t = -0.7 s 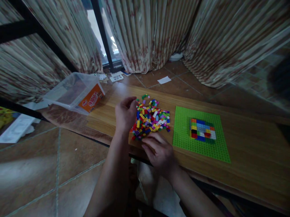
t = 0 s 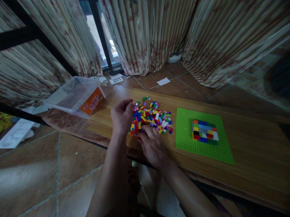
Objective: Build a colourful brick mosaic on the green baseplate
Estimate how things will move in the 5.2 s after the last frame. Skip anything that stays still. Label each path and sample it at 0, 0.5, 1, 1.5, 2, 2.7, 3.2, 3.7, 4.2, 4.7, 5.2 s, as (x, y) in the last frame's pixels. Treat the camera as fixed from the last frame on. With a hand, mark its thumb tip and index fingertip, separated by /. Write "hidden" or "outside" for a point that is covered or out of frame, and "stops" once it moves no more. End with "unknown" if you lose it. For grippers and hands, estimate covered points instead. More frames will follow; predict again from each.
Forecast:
red brick: hidden (159, 131) (209, 132) (211, 134) (211, 134) (221, 131) (211, 130) (211, 132) hidden hidden hidden
left hand: (132, 104)/(134, 100) (134, 104)/(134, 101) (142, 104)/(142, 101) (144, 104)/(143, 101) (145, 105)/(144, 102) (145, 105)/(144, 102) (146, 105)/(145, 102) (145, 105)/(145, 103) (145, 107)/(147, 106) stops
right hand: (140, 138)/(137, 137) (160, 133)/(156, 131) (211, 133)/(208, 132) (212, 136)/(210, 136) (213, 135)/(210, 137) (222, 131)/(218, 131) (211, 130)/(213, 131) (213, 127)/(213, 121) (195, 128)/(195, 119) (191, 131)/(194, 119) (191, 131)/(193, 120)

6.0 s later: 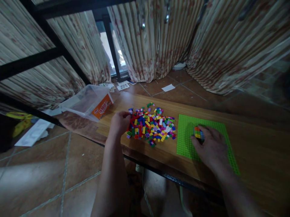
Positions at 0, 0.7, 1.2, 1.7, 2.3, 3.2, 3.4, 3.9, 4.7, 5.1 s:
orange brick: hidden hidden hidden hidden hidden hidden hidden hidden (203, 143) (219, 147)
left hand: (130, 117)/(132, 116) (130, 130)/(127, 126) (128, 125)/(128, 121) (146, 120)/(148, 115) (157, 126)/(158, 123) (130, 115)/(131, 113) (131, 115)/(132, 113) (140, 112)/(139, 111) (205, 144)/(205, 143) (204, 144)/(204, 142)
right hand: (194, 136)/(197, 127) (192, 135)/(197, 128) (232, 129)/(228, 126) (245, 129)/(233, 128) (220, 130)/(214, 130) (214, 131)/(210, 132) (214, 131)/(210, 131) (240, 132)/(232, 131) (205, 148)/(200, 138) (220, 151)/(216, 145)

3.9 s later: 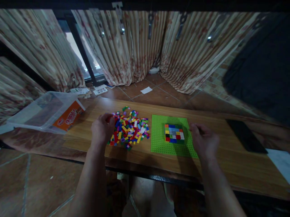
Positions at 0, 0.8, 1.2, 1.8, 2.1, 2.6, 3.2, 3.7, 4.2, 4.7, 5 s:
orange brick: hidden (168, 139) (180, 140) (182, 141) stops
left hand: (113, 118)/(113, 117) (169, 140)/(171, 139) (170, 140)/(171, 138) (177, 150)/(178, 141) (178, 151)/(178, 141) (179, 152)/(180, 141) (178, 153)/(179, 142) (177, 152)/(178, 142) (138, 123)/(139, 121) (111, 134)/(113, 131) (112, 136)/(115, 135)
right hand: (193, 125)/(190, 125) (170, 143)/(167, 135) (182, 143)/(179, 139) (184, 143)/(180, 140) (187, 142)/(184, 137) (182, 139)/(183, 139) (181, 138)/(183, 141) (188, 133)/(187, 139) (187, 127)/(185, 134) (171, 129)/(170, 132) (157, 135)/(157, 137)

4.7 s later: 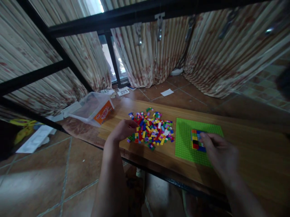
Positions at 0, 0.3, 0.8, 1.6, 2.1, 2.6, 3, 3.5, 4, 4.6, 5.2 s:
long yellow brick: hidden hidden hidden (147, 124) (162, 129) (177, 138) (171, 141) (164, 142) (164, 141) (166, 143) (166, 143)
left hand: (137, 131)/(137, 129) (137, 133)/(140, 132) (145, 132)/(145, 130) (149, 128)/(146, 128) (163, 136)/(160, 132) (180, 145)/(175, 142) (157, 132)/(160, 132) (148, 116)/(147, 114) (149, 113)/(149, 113) (203, 149)/(209, 151) (207, 150)/(215, 143)
right hand: (202, 134)/(200, 137) (185, 139)/(183, 141) (161, 151)/(160, 155) (162, 150)/(161, 156) (169, 142)/(168, 139) (173, 139)/(173, 143) (168, 142)/(167, 139) (166, 144)/(163, 139) (167, 145)/(163, 143) (245, 135)/(242, 135) (246, 137)/(244, 138)

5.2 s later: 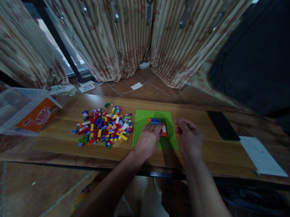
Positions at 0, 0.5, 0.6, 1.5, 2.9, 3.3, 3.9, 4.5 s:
left hand: (159, 136)/(164, 129) (158, 136)/(164, 126) (158, 136)/(163, 126) (158, 135)/(163, 124) (88, 128)/(92, 126) (78, 136)/(82, 133) (85, 146)/(86, 140) (85, 127)/(84, 130)
right hand: (179, 120)/(179, 120) (167, 126)/(167, 127) (165, 128)/(165, 129) (161, 133)/(165, 129) (166, 124)/(167, 124) (162, 124)/(163, 123) (158, 123)/(160, 124) (159, 123)/(160, 124)

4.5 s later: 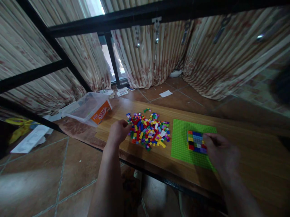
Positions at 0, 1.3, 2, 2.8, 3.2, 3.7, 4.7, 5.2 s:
left hand: (131, 126)/(129, 128) (190, 146)/(190, 150) (191, 148)/(192, 151) (189, 147)/(190, 150) (187, 146)/(189, 148) (146, 121)/(148, 123) (131, 125)/(132, 125) (129, 124)/(133, 122)
right hand: (206, 136)/(204, 137) (199, 150)/(197, 146) (200, 149)/(196, 148) (199, 148)/(198, 145) (223, 139)/(217, 139) (213, 139)/(209, 138) (164, 145)/(161, 143) (164, 145)/(161, 143)

